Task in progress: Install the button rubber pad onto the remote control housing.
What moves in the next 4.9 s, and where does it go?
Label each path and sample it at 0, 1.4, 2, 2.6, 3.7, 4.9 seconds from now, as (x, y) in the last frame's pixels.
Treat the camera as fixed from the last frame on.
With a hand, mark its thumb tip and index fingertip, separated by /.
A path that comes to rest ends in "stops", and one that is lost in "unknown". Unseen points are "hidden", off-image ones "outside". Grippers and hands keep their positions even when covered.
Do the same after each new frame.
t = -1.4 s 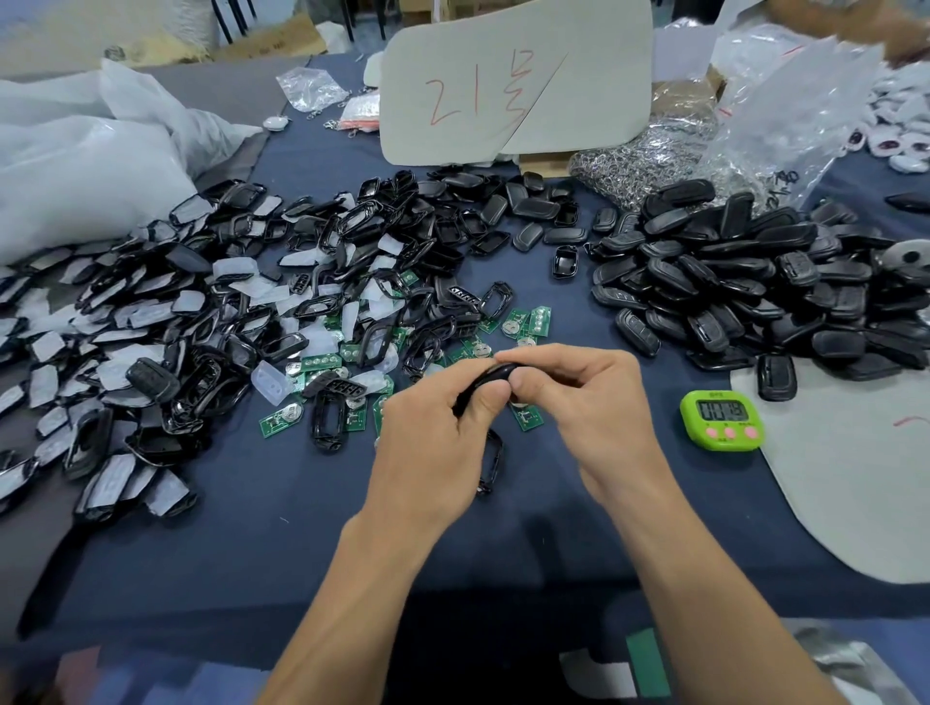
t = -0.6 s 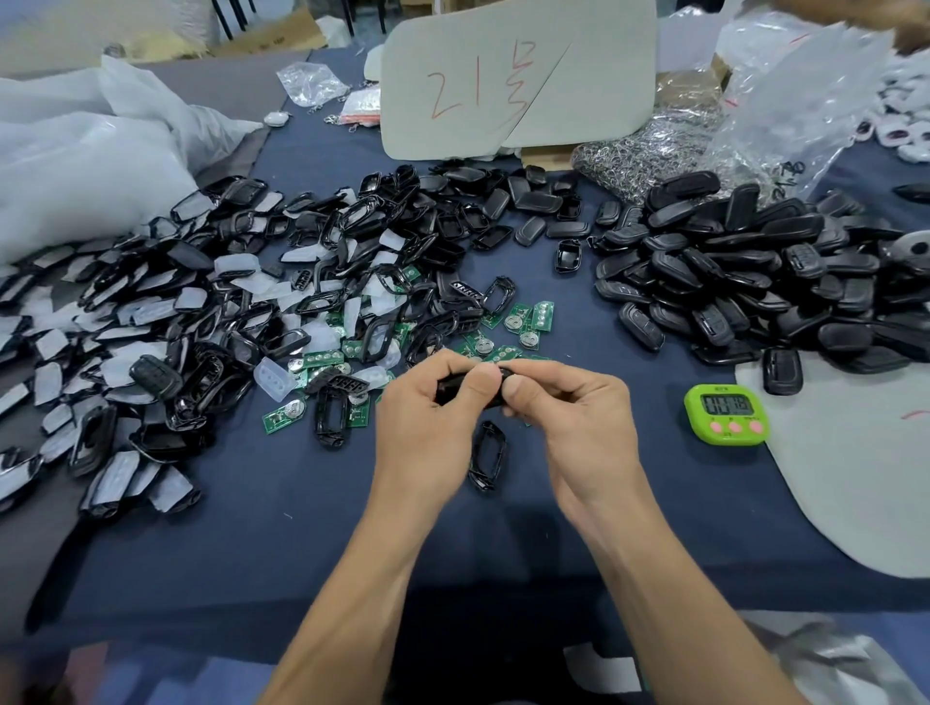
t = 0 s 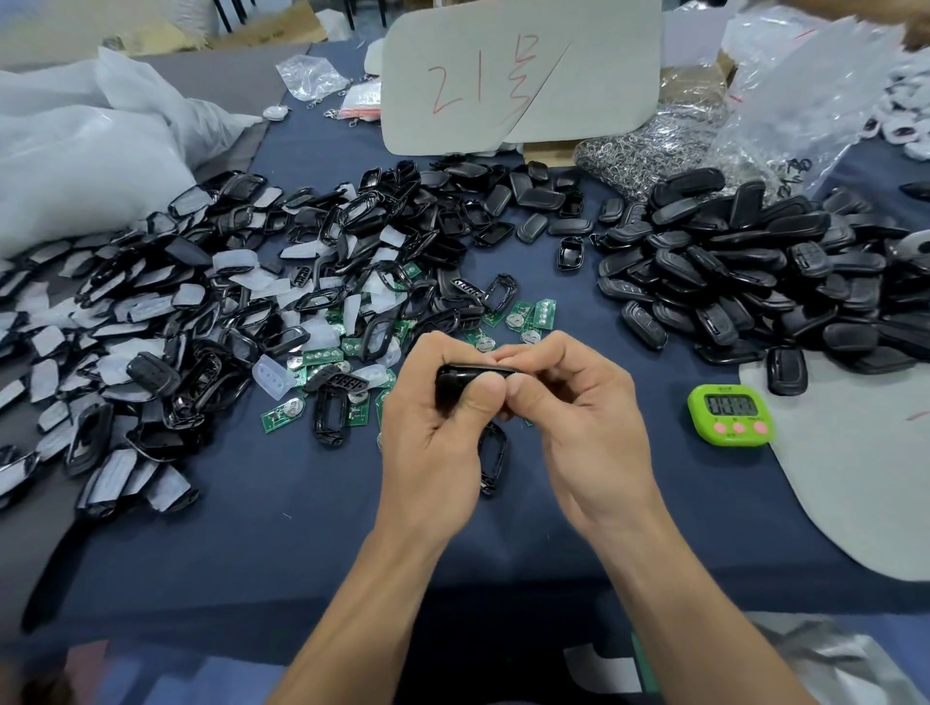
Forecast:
black remote control: (474, 384) (503, 387) (483, 380) (484, 379) (492, 402) (485, 392)
left hand: (496, 372)/(494, 377) (504, 431)/(497, 381) (485, 404)/(490, 356) (480, 400)/(469, 339) (488, 426)/(493, 369) (490, 415)/(489, 352)
right hand: (499, 388)/(505, 378) (493, 403)/(495, 371) (492, 379)/(482, 365) (477, 412)/(482, 361) (502, 444)/(491, 390) (518, 421)/(478, 387)

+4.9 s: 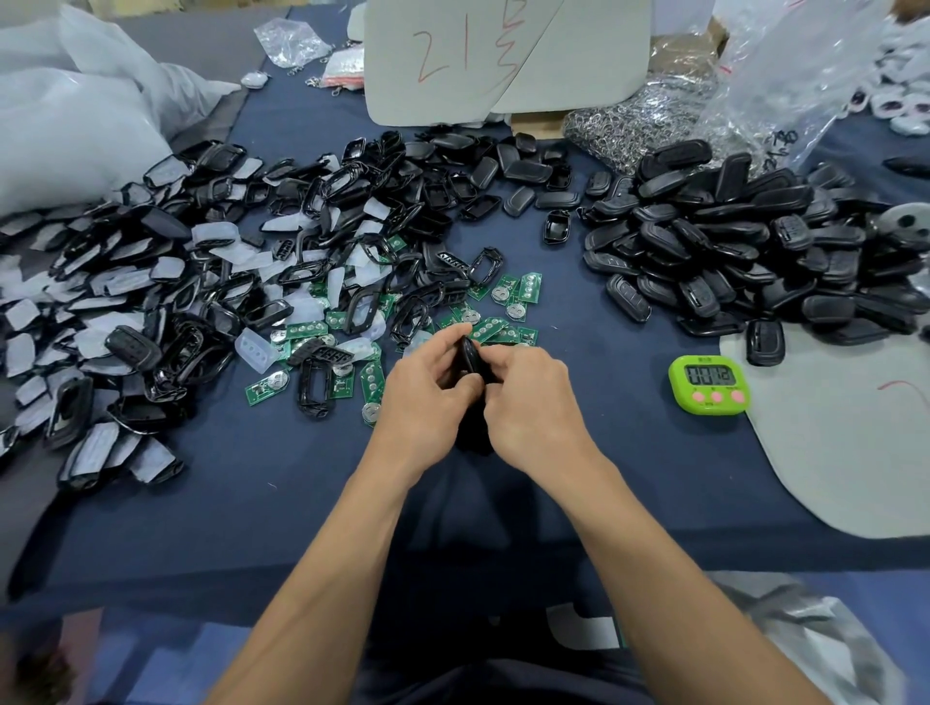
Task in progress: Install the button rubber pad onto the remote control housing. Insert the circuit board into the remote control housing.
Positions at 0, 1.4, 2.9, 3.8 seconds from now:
black remote control: (471, 363) (459, 348) (536, 347) hidden
left hand: (476, 386)/(474, 324) (468, 364)/(464, 331) (465, 359)/(468, 330) (361, 303)/(363, 282)
right hand: (503, 392)/(464, 359) (486, 361)/(474, 331) (543, 361)/(537, 330) (461, 250)/(434, 226)

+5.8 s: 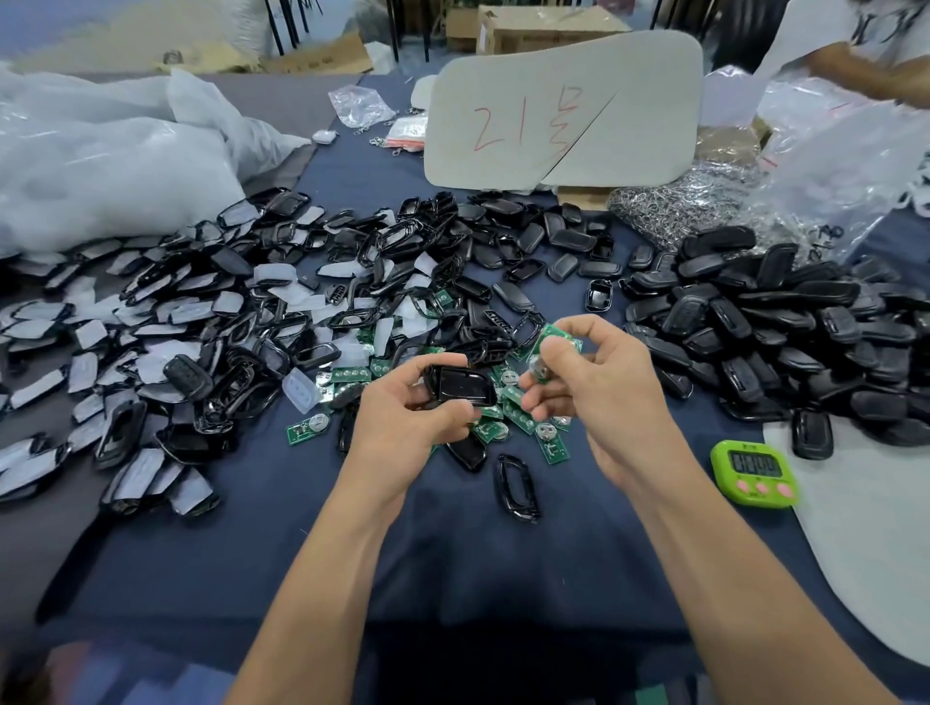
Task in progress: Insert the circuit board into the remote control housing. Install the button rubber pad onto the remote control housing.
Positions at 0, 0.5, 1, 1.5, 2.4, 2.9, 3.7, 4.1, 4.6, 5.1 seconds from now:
black remote housing shell: (461, 385) (477, 393) (476, 385) (474, 392) (423, 392) (125, 390) (94, 416) (130, 427) (347, 418) (399, 403)
green circuit board: (554, 349) (498, 370) (492, 378) (489, 386) (252, 386) (124, 386) (92, 410) (131, 422) (349, 412) (399, 397)
black remote cover with grey rubber pad: (192, 493) (192, 493) (192, 493) (192, 493) (192, 493) (192, 493) (192, 493) (201, 491) (383, 430) (438, 429)
left hand: (471, 412)/(471, 363) (486, 415)/(490, 374) (497, 413)/(488, 355) (484, 405)/(484, 365) (422, 410)/(440, 406) (131, 400)/(112, 391) (99, 422)/(88, 406) (134, 437)/(130, 419) (352, 430)/(355, 423) (419, 412)/(422, 412)
right hand: (545, 343)/(550, 345) (503, 377)/(504, 363) (500, 378)/(512, 377) (494, 382)/(504, 378) (431, 395)/(428, 387) (255, 361)/(232, 372) (196, 442)/(223, 446) (195, 489)/(234, 484) (389, 445)/(401, 427) (443, 440)/(449, 436)

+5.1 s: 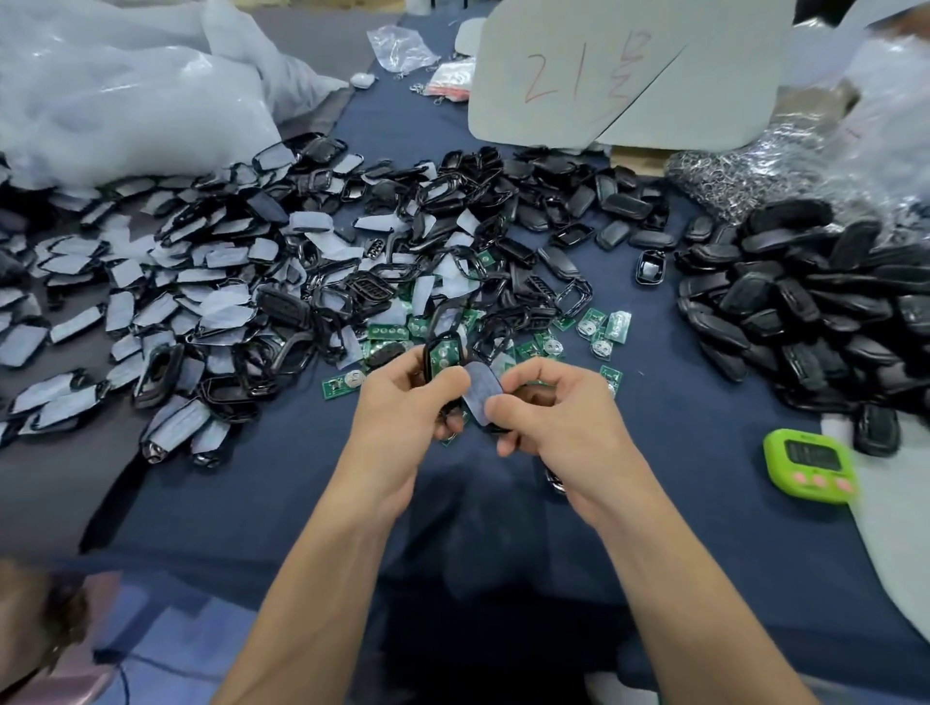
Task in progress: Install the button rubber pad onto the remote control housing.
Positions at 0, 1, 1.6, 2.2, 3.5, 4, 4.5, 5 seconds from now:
black remote housing shell: (445, 363) (457, 381) (479, 393) (495, 392) (530, 403) (525, 390) (528, 400) (692, 315)
green circuit board: (445, 358) (458, 379) hidden hidden hidden hidden hidden hidden
black remote cover with grey rubber pad: (484, 394) (516, 394) (493, 394) (503, 391) (535, 404) (529, 390) (532, 400) (694, 315)
left hand: (465, 375)/(468, 375) (453, 366)/(477, 369) (487, 384)/(496, 351) (505, 417)/(495, 360) (530, 386)/(546, 369) (504, 353)/(562, 363) (490, 347)/(561, 378) (499, 373)/(523, 364)
right hand: (487, 406)/(495, 402) (519, 416)/(484, 388) (496, 415)/(487, 381) (506, 424)/(497, 376) (544, 402)/(528, 382) (521, 402)/(508, 394) (531, 412)/(522, 399) (683, 345)/(689, 327)

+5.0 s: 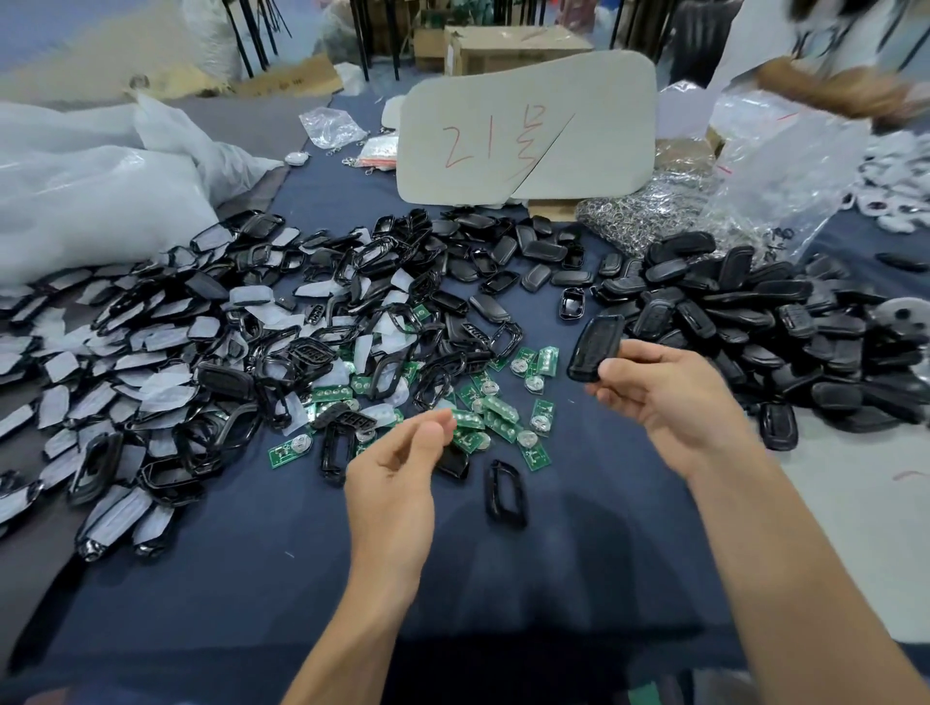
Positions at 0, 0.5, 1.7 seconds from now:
black remote housing shell: (596, 346) (500, 395) (493, 424)
black remote cover with grey rubber pad: (596, 346) (500, 395) (496, 425)
left hand: (431, 420)/(451, 409) (507, 386)/(516, 353) (478, 413)/(494, 391)
right hand: (594, 373)/(593, 357) (488, 424)/(479, 398) (496, 456)/(470, 411)

